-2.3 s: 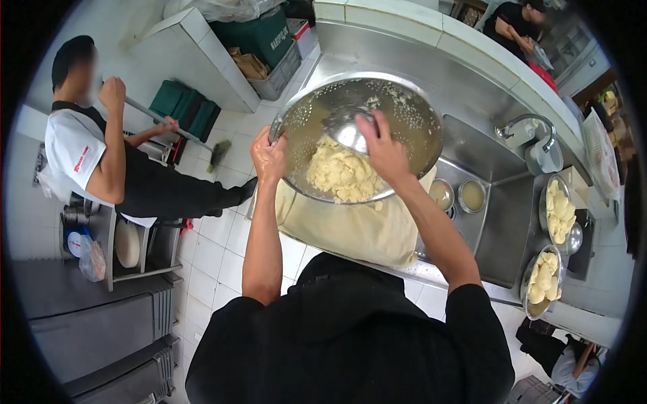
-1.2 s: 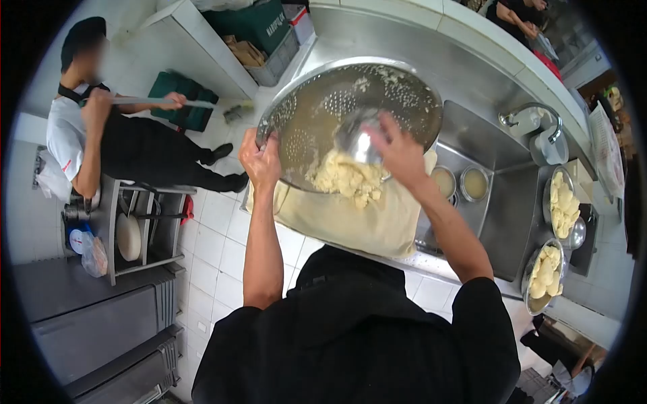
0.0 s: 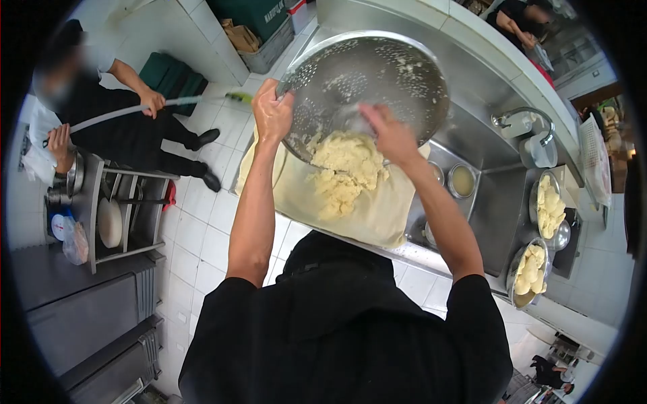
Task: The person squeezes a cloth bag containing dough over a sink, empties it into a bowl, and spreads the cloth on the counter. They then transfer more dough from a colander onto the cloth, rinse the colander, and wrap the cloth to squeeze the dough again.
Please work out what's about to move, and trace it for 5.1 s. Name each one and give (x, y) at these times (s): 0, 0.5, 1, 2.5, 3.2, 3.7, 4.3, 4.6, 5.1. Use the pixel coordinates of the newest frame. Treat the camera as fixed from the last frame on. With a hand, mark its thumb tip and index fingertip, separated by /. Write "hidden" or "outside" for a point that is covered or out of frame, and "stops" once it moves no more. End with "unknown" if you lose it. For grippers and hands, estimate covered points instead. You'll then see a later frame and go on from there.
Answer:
large steel colander: (362, 96) (369, 98) (370, 101) (359, 91) (329, 80) (326, 78) (322, 83) (328, 81) (324, 85)
small steel bowl: (354, 121) (347, 143) (359, 112) (332, 154) (303, 103) (326, 95) (356, 81) (292, 85) (339, 113)
left hand: (290, 92)/(284, 88) (296, 87)/(292, 81) (292, 94)/(291, 87) (278, 98)/(276, 94) (257, 99)/(257, 94) (256, 101)/(259, 83) (259, 108)/(260, 94) (260, 109)/(262, 92) (253, 113)/(253, 95)
right hand: (380, 132)/(359, 109) (369, 148)/(338, 138) (382, 131)/(360, 112) (362, 153)/(338, 136) (328, 104)/(313, 80) (341, 103)/(344, 82) (365, 89)/(370, 80) (327, 76)/(319, 56) (353, 116)/(331, 104)

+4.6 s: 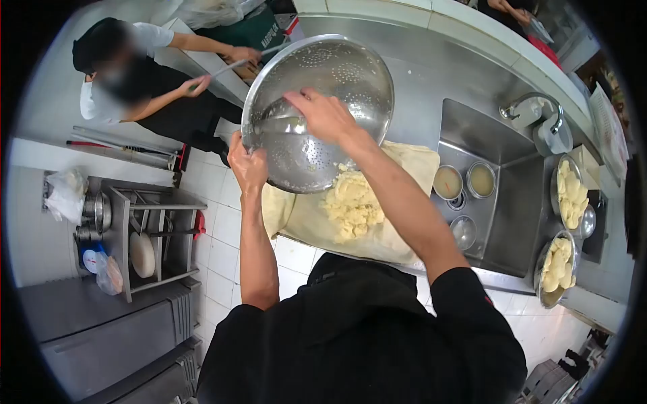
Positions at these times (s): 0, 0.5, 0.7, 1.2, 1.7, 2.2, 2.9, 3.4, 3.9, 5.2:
large steel colander: (318, 111) (316, 115) (330, 113) (356, 123) (341, 124) (328, 112) (333, 107) (317, 110) (298, 102) (487, 184)
small steel bowl: (285, 121) (336, 139) (327, 122) (347, 166) (364, 165) (337, 189) (346, 159) (357, 153) (367, 176) (492, 194)
left hand: (258, 150)/(258, 133) (253, 154)/(251, 137) (260, 148)/(258, 128) (274, 161)/(279, 130) (267, 150)/(273, 122) (265, 114)/(267, 96) (274, 78)/(273, 71) (245, 97)/(248, 88) (235, 130)/(233, 120) (459, 181)/(444, 178)
right hand: (316, 105)/(305, 87) (352, 140)/(327, 132) (351, 131)/(330, 115) (370, 161)/(352, 145) (383, 159)/(364, 146) (363, 181)/(339, 171) (373, 165)/(350, 151) (376, 166)/(370, 142) (387, 193)/(382, 167) (504, 205)/(509, 197)

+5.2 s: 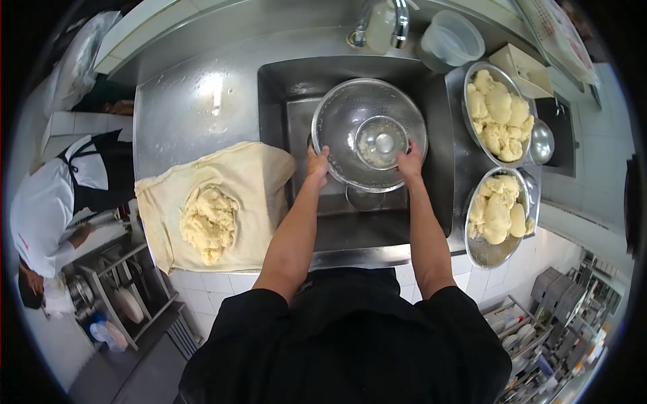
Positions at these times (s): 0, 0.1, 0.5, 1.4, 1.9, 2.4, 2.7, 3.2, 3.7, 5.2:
small steel bowl: (381, 142) (380, 137) (288, 117) (172, 189) (180, 160) (212, 207) (361, 136) (375, 136) stops
left hand: (326, 145)/(313, 145) (323, 143)/(306, 138) (274, 137)/(275, 124) (174, 192)/(186, 182) (176, 230)/(158, 223) (174, 212)/(184, 203) (172, 207)/(171, 204) (331, 103)/(342, 105) (411, 75)/(408, 76) (176, 154)/(178, 150)
right hand: (397, 152)/(406, 138) (395, 147)/(402, 129) (310, 126)/(295, 98) (181, 182)/(160, 170) (195, 179)/(192, 178) (227, 185)/(212, 174) (372, 119)/(373, 107) (356, 68)/(350, 65) (379, 91)/(371, 86) (367, 64)/(370, 58)

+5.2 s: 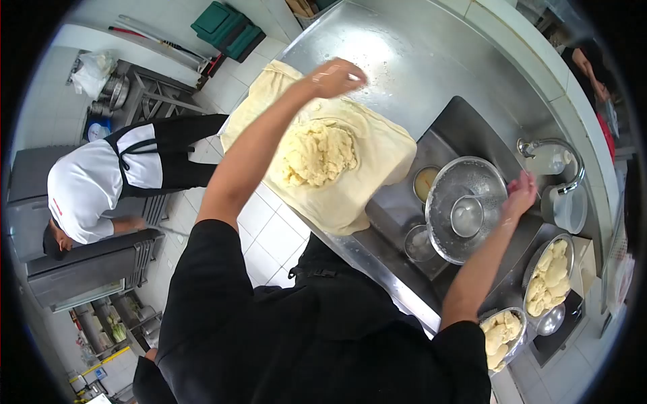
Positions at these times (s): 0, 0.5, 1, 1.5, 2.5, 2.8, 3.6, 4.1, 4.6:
cream straining cloth: (321, 151) (326, 150) (305, 161) (313, 149) (332, 150) (325, 150) (395, 163) (405, 188) (429, 204)
pale yellow crumbly dough: (317, 154) (317, 154) (317, 154) (317, 154) (334, 150) (310, 149) hidden hidden hidden
left hand: (361, 84)/(361, 82) (289, 67)/(293, 60) (247, 113)/(256, 111) (251, 135)/(257, 129) (230, 105)/(243, 100) (254, 91)/(260, 97) (400, 164)/(422, 168) (411, 165)/(422, 145) (379, 222)/(412, 195)
right hand: (518, 171)/(522, 168) (418, 161)/(423, 154) (365, 239)/(364, 228) (363, 208)/(367, 210) (424, 228)/(429, 210) (425, 201)/(430, 187) (345, 159)/(383, 139) (433, 201)/(430, 184) (404, 191)/(432, 188)

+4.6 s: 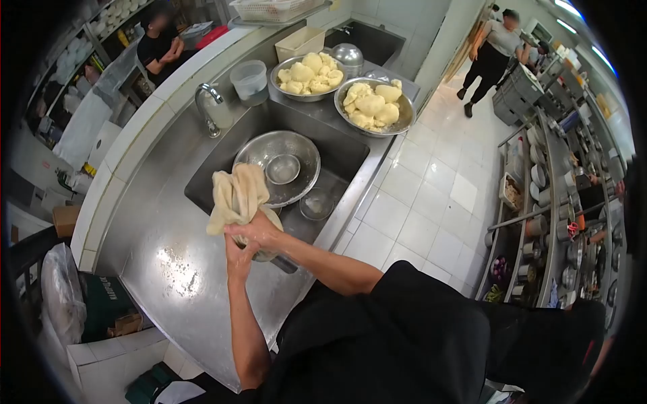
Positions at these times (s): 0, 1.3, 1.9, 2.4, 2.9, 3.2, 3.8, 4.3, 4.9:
cream straining cloth: (243, 207) (246, 232) (245, 224) (246, 229) (248, 239) (245, 245) (249, 213) (261, 209) (268, 211)
left hand: (258, 243)/(237, 221) (226, 229)/(221, 223) (238, 235)/(221, 223) (237, 233)/(226, 218) (247, 252)/(237, 241) (238, 243)/(232, 239) (225, 216)/(220, 215) (269, 214)/(238, 206) (239, 212)/(263, 204)
right hand: (227, 227)/(227, 207) (244, 216)/(234, 211) (242, 206)/(233, 201) (246, 234)/(220, 207) (237, 235)/(231, 231) (248, 244)/(236, 227) (248, 193)/(245, 192) (251, 186)/(254, 186) (252, 193)/(248, 189)

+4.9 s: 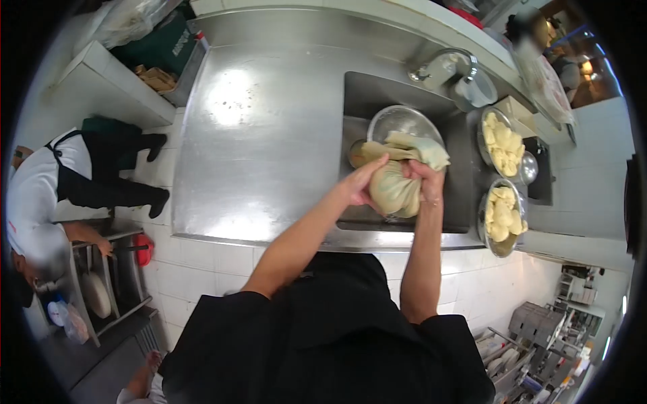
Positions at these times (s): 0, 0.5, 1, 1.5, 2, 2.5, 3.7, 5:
cream straining cloth: (398, 182) (406, 169) (416, 166) (412, 154) (401, 164) (401, 166) (409, 154) (380, 192)
left hand: (383, 153)/(395, 169) (402, 162)/(397, 148) (409, 155)/(406, 156) (403, 137)/(415, 142) (395, 160)/(391, 147) (398, 145)/(407, 153) (397, 135)/(411, 139) (396, 183)/(390, 178)
right hand: (412, 160)/(413, 153) (414, 143)/(415, 138) (427, 144)/(426, 142) (426, 126)/(428, 127) (404, 142)/(405, 143) (417, 136)/(419, 142) (420, 118)/(422, 114) (404, 189)/(402, 170)

